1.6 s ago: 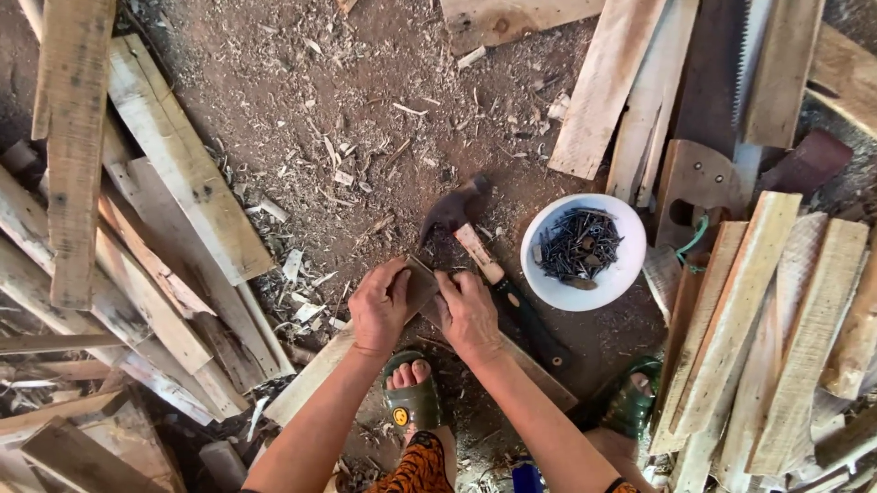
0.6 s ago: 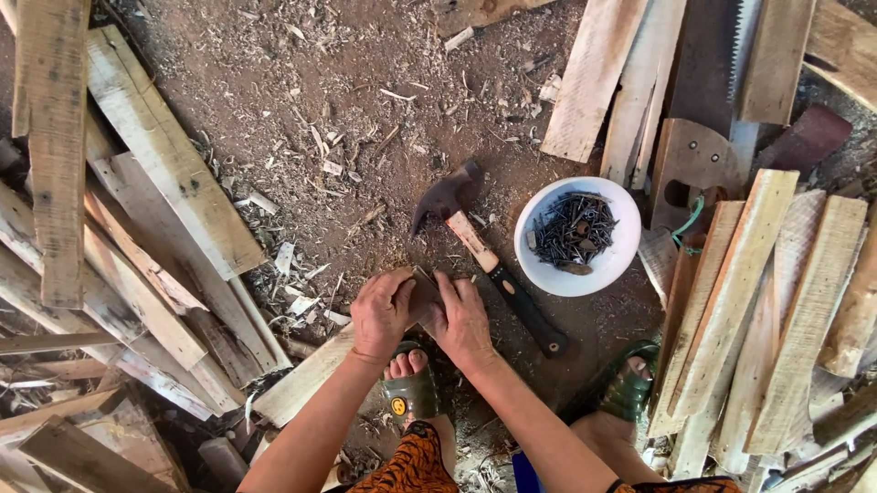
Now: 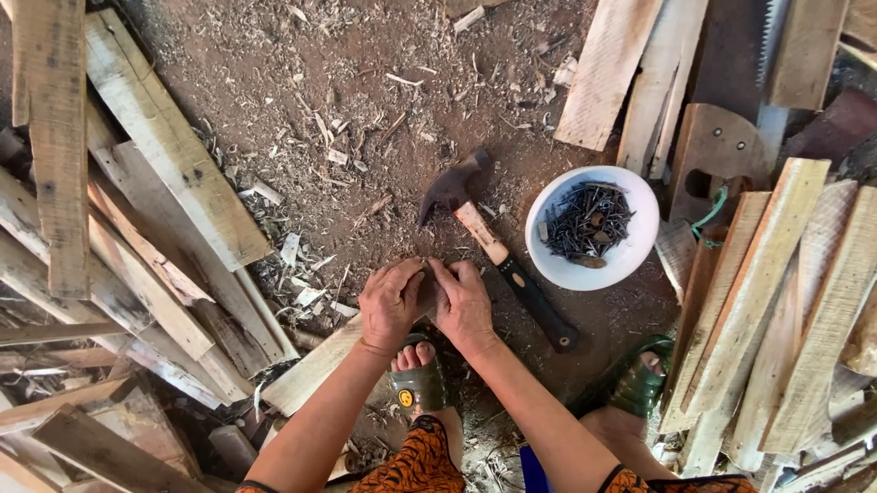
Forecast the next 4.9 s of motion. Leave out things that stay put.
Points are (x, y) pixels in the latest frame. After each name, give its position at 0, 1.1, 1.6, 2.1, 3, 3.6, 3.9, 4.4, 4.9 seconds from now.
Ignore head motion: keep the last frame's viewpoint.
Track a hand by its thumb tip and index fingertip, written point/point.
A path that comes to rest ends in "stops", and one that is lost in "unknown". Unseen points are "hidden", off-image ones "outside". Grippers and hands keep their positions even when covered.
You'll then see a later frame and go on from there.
claw hammer with wood and black handle: (491, 246) (491, 246) (491, 246) (491, 241) (485, 330) (476, 332) (497, 324) (490, 330) (472, 323)
left hand: (419, 274)/(420, 267) (421, 276)/(422, 271) (414, 275)/(415, 271) (429, 275)/(426, 273) (428, 274)/(428, 274) (428, 276)/(426, 278) (432, 274)/(430, 266) (450, 302)/(417, 255) (431, 299)/(419, 257)
right hand: (434, 283)/(427, 258) (436, 286)/(426, 261) (474, 285)/(468, 257) (495, 269)/(495, 222) (490, 336)/(489, 326) (483, 347)/(484, 326) (492, 343)/(494, 325) (491, 343)/(492, 322) (485, 345)/(482, 322)

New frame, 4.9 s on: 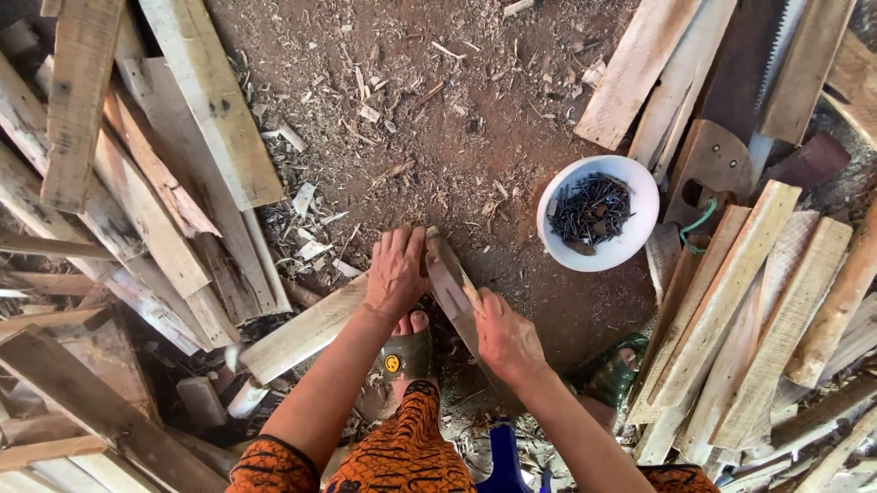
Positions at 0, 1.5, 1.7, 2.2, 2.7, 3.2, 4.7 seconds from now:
claw hammer with wood and black handle: (470, 294) (502, 292) (493, 288) (489, 282) (494, 279) (498, 202) (498, 202)
pale wooden plank: (329, 319) (329, 319) (329, 319) (329, 319) (329, 319) (329, 319) (339, 303)
right hand: (480, 317)/(479, 295) (498, 303)/(504, 294) (489, 301)/(489, 297) (487, 298)/(490, 285) (493, 287)/(497, 271) (480, 258)/(477, 235) (440, 250)/(432, 224)

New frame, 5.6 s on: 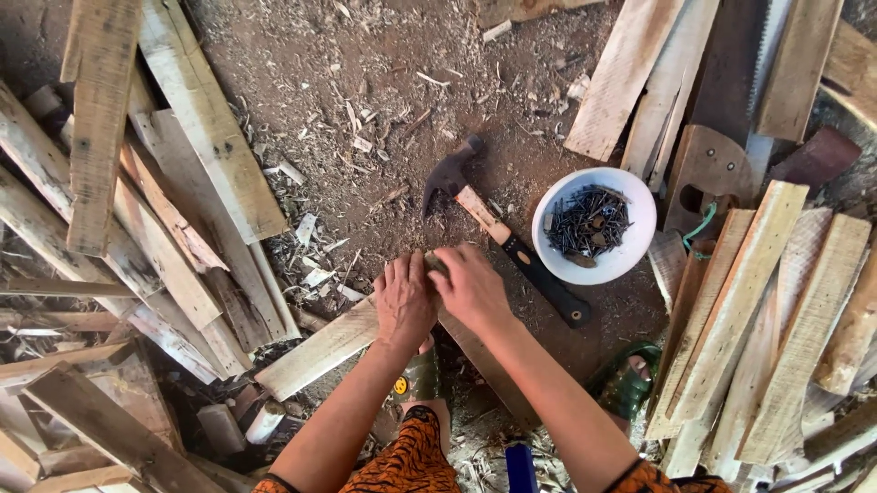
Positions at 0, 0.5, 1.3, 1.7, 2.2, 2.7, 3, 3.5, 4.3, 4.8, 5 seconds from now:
claw hammer with wood and black handle: (497, 231) (497, 231) (497, 231) (497, 231) (487, 236) (487, 329) (471, 326) (473, 324) (495, 311) (481, 309) (496, 347)
left hand: (433, 294)/(419, 256) (442, 304)/(421, 257) (442, 302)/(418, 257) (444, 301)/(416, 257) (448, 299)/(420, 254) (446, 299)/(423, 253) (442, 297)/(426, 256) (438, 292)/(426, 260) (448, 306)/(425, 262) (447, 303)/(423, 258) (444, 298)/(424, 259)
right hand: (438, 272)/(442, 261) (453, 292)/(448, 265) (453, 282)/(437, 249) (458, 298)/(445, 258) (486, 251)/(489, 206) (488, 345)/(483, 311) (487, 339)/(481, 305) (494, 339)/(480, 306) (510, 334)/(497, 300) (494, 328)/(483, 295) (517, 371)/(497, 324)

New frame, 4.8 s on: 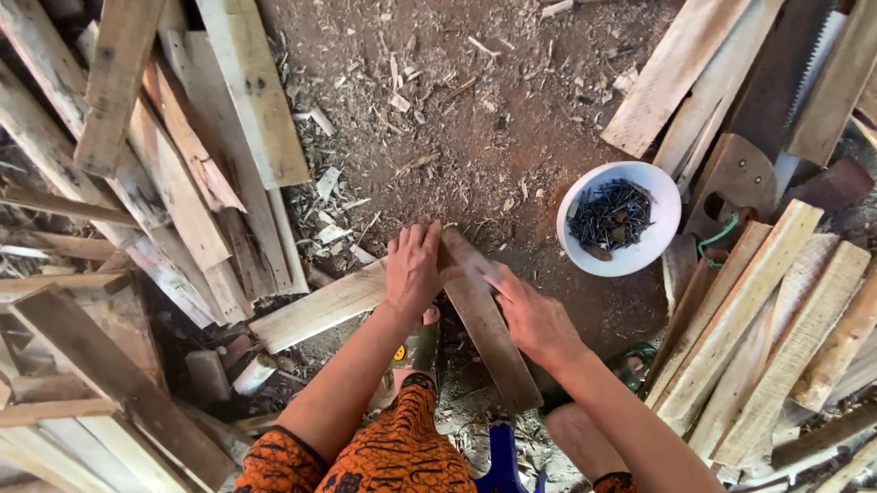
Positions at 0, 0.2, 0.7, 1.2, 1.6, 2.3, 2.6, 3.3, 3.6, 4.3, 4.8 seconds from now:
claw hammer with wood and black handle: (493, 279) (505, 318) (505, 314) (501, 314) (521, 294) (481, 289) (489, 329) (504, 270) (525, 276) (550, 232) (550, 232)
darker brown wooden plank: (489, 326) (489, 326) (489, 326) (489, 326) (489, 326) (489, 326) (489, 326) (489, 326) (489, 326) (537, 291) (543, 305)
left hand: (455, 273)/(437, 225) (453, 268)/(437, 226) (452, 279)/(435, 225) (444, 276)/(434, 223) (454, 281)/(435, 229) (442, 269)/(438, 227) (444, 269)/(442, 224) (458, 277)/(439, 225) (455, 280)/(436, 230) (484, 252)/(473, 196) (482, 255)/(472, 202)
right hand: (504, 300)/(497, 265) (521, 345)/(510, 295) (528, 327)/(512, 290) (509, 332)/(511, 295) (522, 320)/(517, 285) (503, 295)/(494, 264) (505, 319)/(493, 287) (518, 293)/(518, 259) (536, 294)/(538, 266) (522, 300)/(526, 269) (652, 218)/(649, 194)

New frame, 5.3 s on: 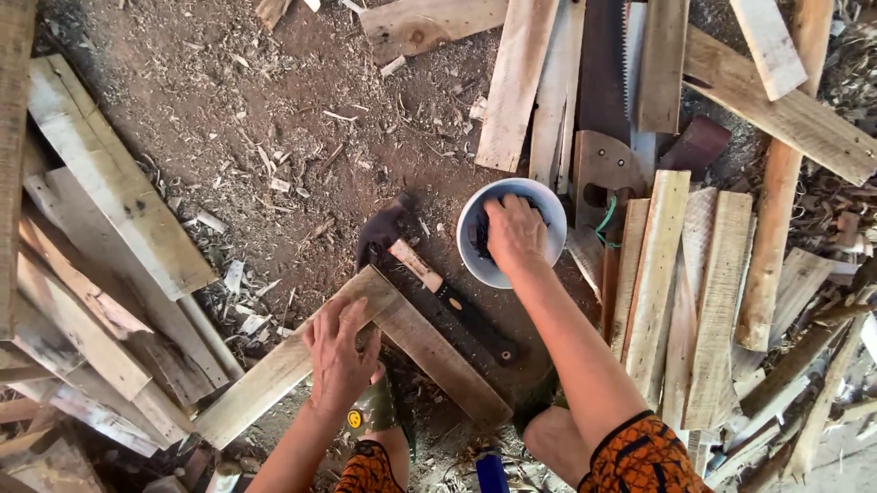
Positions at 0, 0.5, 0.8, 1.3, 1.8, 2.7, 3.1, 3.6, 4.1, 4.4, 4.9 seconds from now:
claw hammer with wood and black handle: (429, 278) (429, 278) (429, 278) (429, 278) (429, 278) (429, 278) (418, 282) (417, 278) (433, 341) (423, 354) (416, 352)
small dark nail: hidden (516, 218) (524, 221) (526, 234) (392, 349) (384, 347) (354, 320) hidden hidden hidden hidden
left hand: (376, 330)/(365, 298) (375, 331)/(366, 301) (374, 331)/(367, 300) (375, 332)/(367, 302) (402, 359)/(394, 334) (389, 348)/(381, 336) (372, 317)/(373, 315) (373, 299)/(373, 297) (377, 293)/(375, 295) stops
right hand: (500, 221)/(492, 209) (517, 220)/(516, 215) (531, 225)/(520, 216) (529, 240)/(520, 223) (409, 329)/(408, 348) (391, 346)/(387, 347) (424, 312)/(421, 290) (418, 305)/(418, 265) (434, 355)/(439, 344) (428, 367)/(431, 354) (424, 368)/(425, 337)

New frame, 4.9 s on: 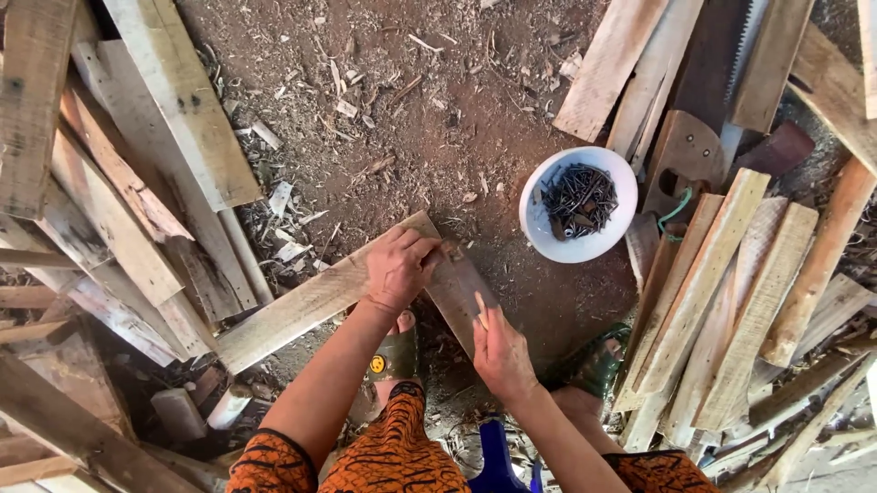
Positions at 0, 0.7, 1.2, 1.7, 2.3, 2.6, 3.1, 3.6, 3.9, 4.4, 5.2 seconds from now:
claw hammer with wood and black handle: (481, 307) (501, 303) (493, 310) (490, 310) (470, 307) (496, 304) (485, 313) (471, 307) (467, 322) (469, 333) (481, 298)
left hand: (437, 244)/(436, 244) (437, 249)/(434, 240) (439, 247)/(436, 245) (435, 259)/(433, 231) (433, 262)/(419, 208) (437, 257)/(431, 216) (432, 263)/(408, 206) stops
right hand: (476, 326)/(481, 296) (491, 314)/(501, 293) (484, 328)/(493, 309) (482, 332)/(492, 307) (464, 323)/(468, 302) (489, 323)/(497, 302) (474, 326)/(486, 304) (474, 331)/(477, 298) (477, 331)/(477, 301) (484, 330)/(475, 298) (481, 323)/(483, 291)

